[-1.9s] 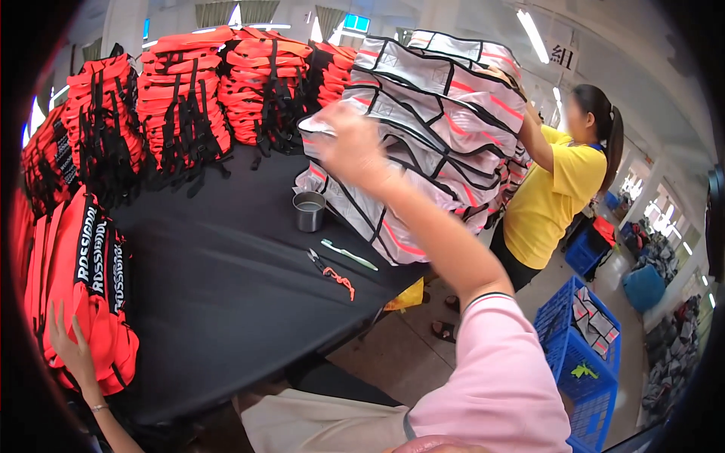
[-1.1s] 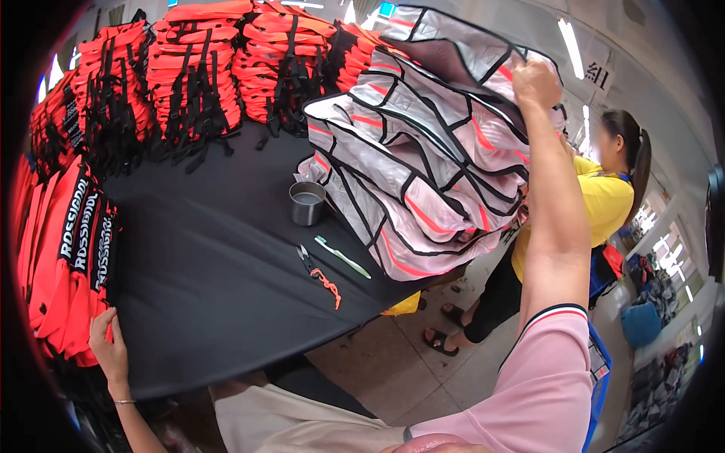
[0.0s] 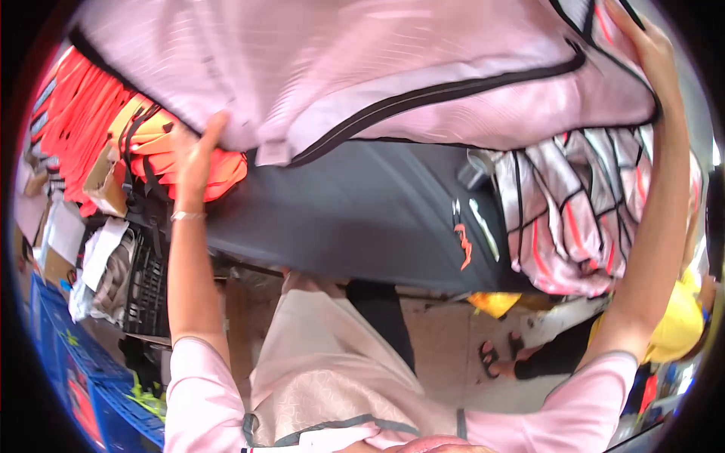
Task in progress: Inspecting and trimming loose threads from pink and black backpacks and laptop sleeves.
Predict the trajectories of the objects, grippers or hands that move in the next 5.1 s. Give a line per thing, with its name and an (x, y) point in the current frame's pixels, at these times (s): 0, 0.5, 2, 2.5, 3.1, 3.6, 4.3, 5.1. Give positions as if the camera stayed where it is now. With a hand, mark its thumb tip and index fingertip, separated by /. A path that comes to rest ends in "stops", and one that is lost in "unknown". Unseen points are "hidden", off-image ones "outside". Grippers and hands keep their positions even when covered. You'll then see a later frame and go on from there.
pink inside-out bag with black trim: (362, 68) (341, 149) (303, 214) (286, 195) (326, 186) (344, 197) (327, 244) (323, 250)
thread snips with orange cord: (458, 217) (458, 217) (364, 210) (348, 181) (454, 156) (274, 221) (310, 287) (297, 267)
left hand: (226, 115)/(214, 106) (252, 238)/(262, 263) (344, 275)/(348, 270) (361, 220)/(358, 219) (323, 270)/(314, 260) (247, 227)/(244, 219) (214, 277)/(260, 272) (278, 280)/(291, 269)
right hand: (618, 8)/(611, 6) outside (360, 228)/(365, 217) (350, 206)/(358, 185) (440, 170)/(437, 148) (274, 266)/(281, 225) (312, 293)/(308, 277) (312, 270)/(317, 255)

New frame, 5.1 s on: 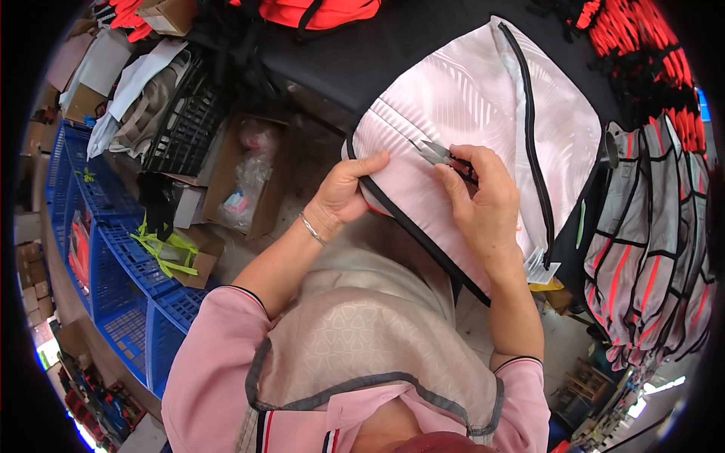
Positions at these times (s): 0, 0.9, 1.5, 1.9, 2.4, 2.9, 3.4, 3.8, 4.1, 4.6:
thread snips with orange cord: (444, 157) (448, 160) (462, 134) (487, 134) (470, 186) (469, 187) (469, 159) (493, 216) (491, 212) (497, 215)
left hand: (383, 154)/(400, 147) (399, 169)/(412, 150) (412, 201)/(409, 183) (422, 200)/(427, 189) (428, 194)/(442, 186) (427, 193)/(443, 186) (445, 219)/(443, 203) (451, 201)/(457, 193) stops
right hand: (444, 165)/(458, 152) (450, 169)/(463, 165) (458, 136)/(462, 134) (485, 147)/(489, 143) (469, 199)/(486, 187) (470, 197)/(486, 190) (469, 164)/(471, 162) (490, 227)/(508, 215) (487, 223)/(506, 214) (492, 225)/(509, 219)

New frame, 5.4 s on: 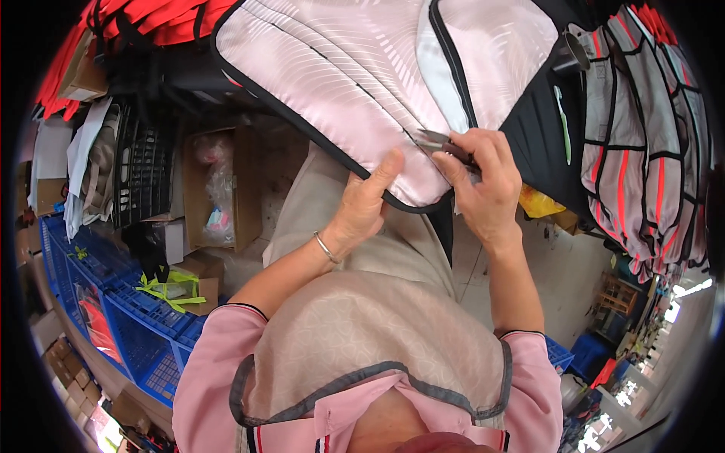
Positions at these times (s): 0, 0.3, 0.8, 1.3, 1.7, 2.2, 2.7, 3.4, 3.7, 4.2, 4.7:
pink inside-out bag with black trim: (391, 74) (386, 72) (386, 73) (388, 73) (394, 71) (383, 67) (403, 65) (414, 91) (447, 84) (408, 90) (402, 79)
thread snips with orange cord: (442, 144) (433, 136) (433, 137) (500, 100) (526, 71) (468, 57) (508, 75) (546, 76) (538, 84) stops
green and white toothbrush: (564, 125) (564, 125) (564, 125) (564, 125) (564, 125) (564, 125) (564, 125) (564, 125) (618, 114) hidden (655, 36)
left hand: (395, 151)/(401, 133) (400, 151)/(411, 135) (402, 151)/(411, 136) (398, 167)/(400, 150) (330, 82)/(299, 36) (245, 42)/(232, 17) (362, 193)/(412, 143) (340, 241)/(377, 206) (418, 145)/(424, 120) (398, 34)/(384, 32) (375, 3)/outside
right hand: (438, 157)/(455, 140) (432, 149)/(449, 137) (438, 147)/(453, 140) (472, 99)/(490, 84) (512, 65)/(516, 64) (468, 63)/(471, 48) (487, 65)/(478, 66) (537, 82)/(546, 81) (551, 129)/(560, 129) (597, 78)/(596, 79) (599, 61)/(599, 64)

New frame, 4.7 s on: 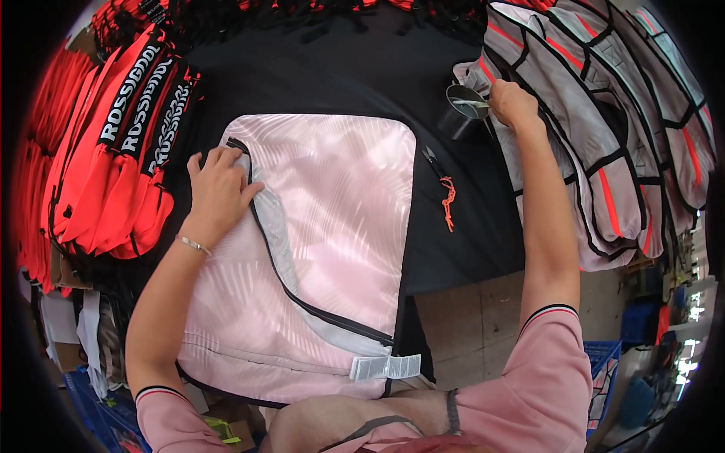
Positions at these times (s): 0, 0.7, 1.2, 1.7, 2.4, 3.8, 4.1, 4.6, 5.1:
pink inside-out bag with black trim: (306, 251) (311, 260) (312, 278) (307, 275) (324, 271) (322, 303) (327, 314) (329, 320) (314, 293)
green and white toothbrush: (478, 104) (489, 122) (243, 202) (230, 209) (327, 257) (383, 350) (388, 342) (421, 352) (432, 353)
left hand: (255, 187)/(240, 179) (229, 159)/(209, 158) (240, 228)/(242, 212) (242, 228)/(245, 216) (236, 233)/(229, 211) (331, 355)/(340, 348) (339, 361)/(358, 351) (334, 359)/(351, 352) (331, 362)/(341, 353)
right hand: (497, 95)/(499, 97) (502, 139)/(504, 136) (303, 198)/(292, 184) (283, 203)/(274, 196) (373, 268)/(364, 255) (428, 362)/(410, 345) (438, 351)/(418, 337) (468, 359)/(449, 348) (472, 362)/(453, 350)

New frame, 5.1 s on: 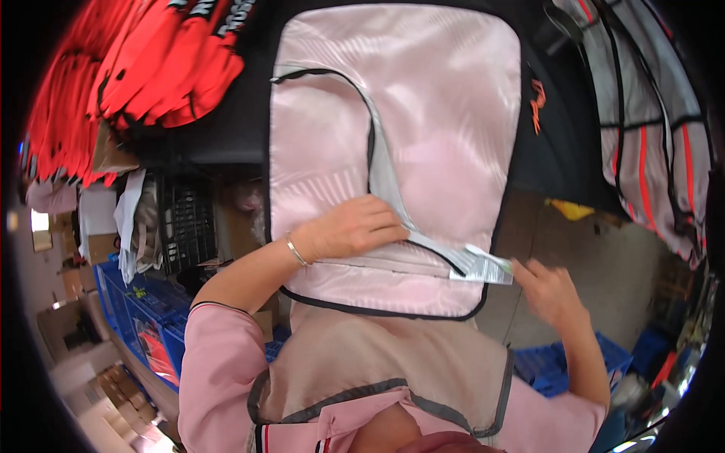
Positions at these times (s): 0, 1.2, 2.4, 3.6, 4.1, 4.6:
pink inside-out bag with black trim: (387, 159) (386, 145) (357, 91) (356, 97) (344, 107) (369, 100)
green and white toothbrush: (494, 259) (530, 60) (578, 100) (376, 31) (293, 85) (293, 94)
left hand: (388, 241)/(401, 232) (360, 310)/(394, 290) (288, 175)/(300, 165) (258, 103)/(249, 104) (256, 110)/(249, 102) (261, 111)/(245, 101)
right hand: (528, 286)/(514, 265) (533, 80)/(539, 77) (563, 125)/(568, 110) (399, 48)/(395, 50) (331, 96)/(305, 79) (337, 101)/(317, 92)

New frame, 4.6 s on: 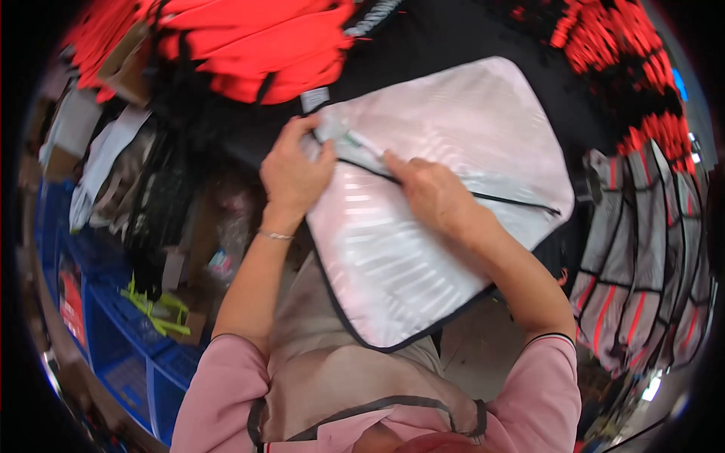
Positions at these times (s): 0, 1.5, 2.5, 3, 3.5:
pink inside-out bag with black trim: (436, 193) (426, 192) (416, 197) (416, 215) (402, 227)
green and white toothbrush: (368, 146) (594, 200) (360, 136) (405, 188) (397, 207)
left hand: (325, 142)/(312, 119) (304, 120)/(293, 98) (330, 152)/(331, 135) (340, 169)/(354, 140) (349, 257)/(357, 235)
right hand: (410, 180)/(393, 158) (602, 204)/(603, 203) (394, 163)/(379, 141) (451, 204)/(422, 187) (449, 224)/(417, 203)

